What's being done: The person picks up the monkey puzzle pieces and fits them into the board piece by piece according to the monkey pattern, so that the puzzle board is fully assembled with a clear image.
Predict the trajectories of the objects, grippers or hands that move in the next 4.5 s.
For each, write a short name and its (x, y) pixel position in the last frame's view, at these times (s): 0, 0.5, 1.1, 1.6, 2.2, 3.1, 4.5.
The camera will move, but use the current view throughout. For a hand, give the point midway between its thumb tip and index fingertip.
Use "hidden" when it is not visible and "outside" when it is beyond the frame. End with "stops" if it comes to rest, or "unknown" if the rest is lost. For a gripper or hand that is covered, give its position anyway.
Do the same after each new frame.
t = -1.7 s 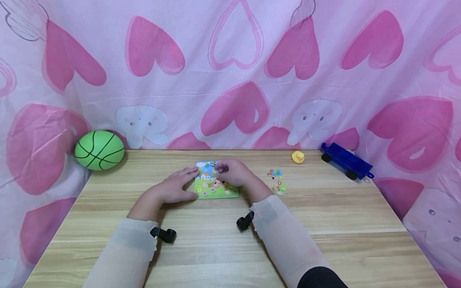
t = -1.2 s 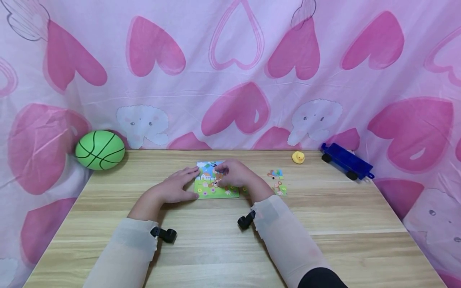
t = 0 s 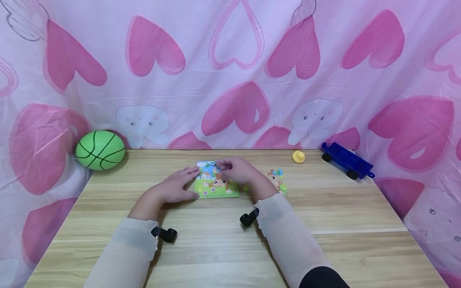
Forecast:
blue and green edge puzzle piece: (276, 174) (276, 174) (276, 174) (276, 173) (278, 173) (251, 172) (228, 174)
right hand: (218, 168) (245, 159) (276, 163) (279, 169) (278, 172) (252, 169) (228, 175)

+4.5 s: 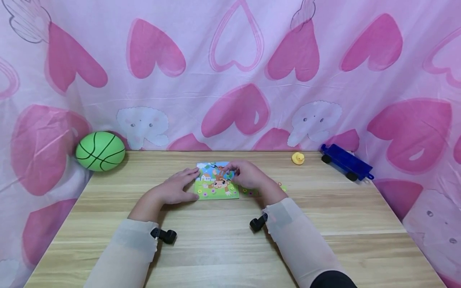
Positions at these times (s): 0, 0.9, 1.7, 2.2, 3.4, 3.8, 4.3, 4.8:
right hand: (228, 177) (227, 179) (227, 180) (227, 180) (250, 187) (250, 190) (249, 189) (248, 181)

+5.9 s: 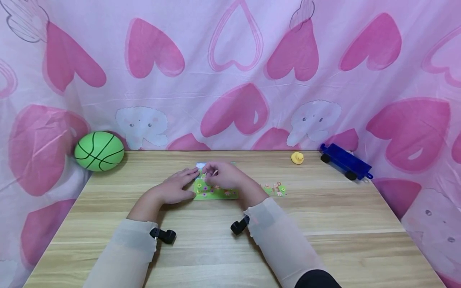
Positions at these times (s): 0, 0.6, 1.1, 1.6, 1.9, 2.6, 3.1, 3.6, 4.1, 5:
green grass edge puzzle piece: (268, 190) (268, 190) (268, 190) (268, 190) (268, 190) (268, 190) (268, 190) (268, 190) (264, 190) (255, 188)
right hand: (203, 178) (203, 186) (203, 190) (203, 190) (202, 190) (207, 179) (246, 174) (267, 182) (266, 189) (255, 185)

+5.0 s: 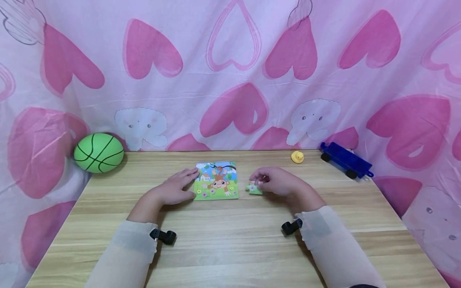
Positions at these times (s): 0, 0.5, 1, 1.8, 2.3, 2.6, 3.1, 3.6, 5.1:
green grass edge puzzle piece: (255, 188) (228, 188) (215, 189) (215, 191) stops
right hand: (255, 185) (226, 184) (214, 186) (215, 192) (214, 192) (214, 192) (217, 184) (246, 173) (283, 190)

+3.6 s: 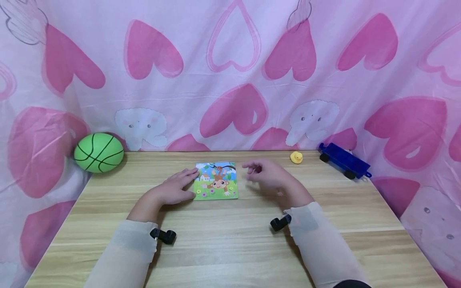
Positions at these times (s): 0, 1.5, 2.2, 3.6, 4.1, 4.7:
monkey tail corner puzzle piece: (280, 192) (280, 190) (257, 186) (230, 190) stops
right hand: (246, 173) (282, 190) (260, 182) (228, 189) stops

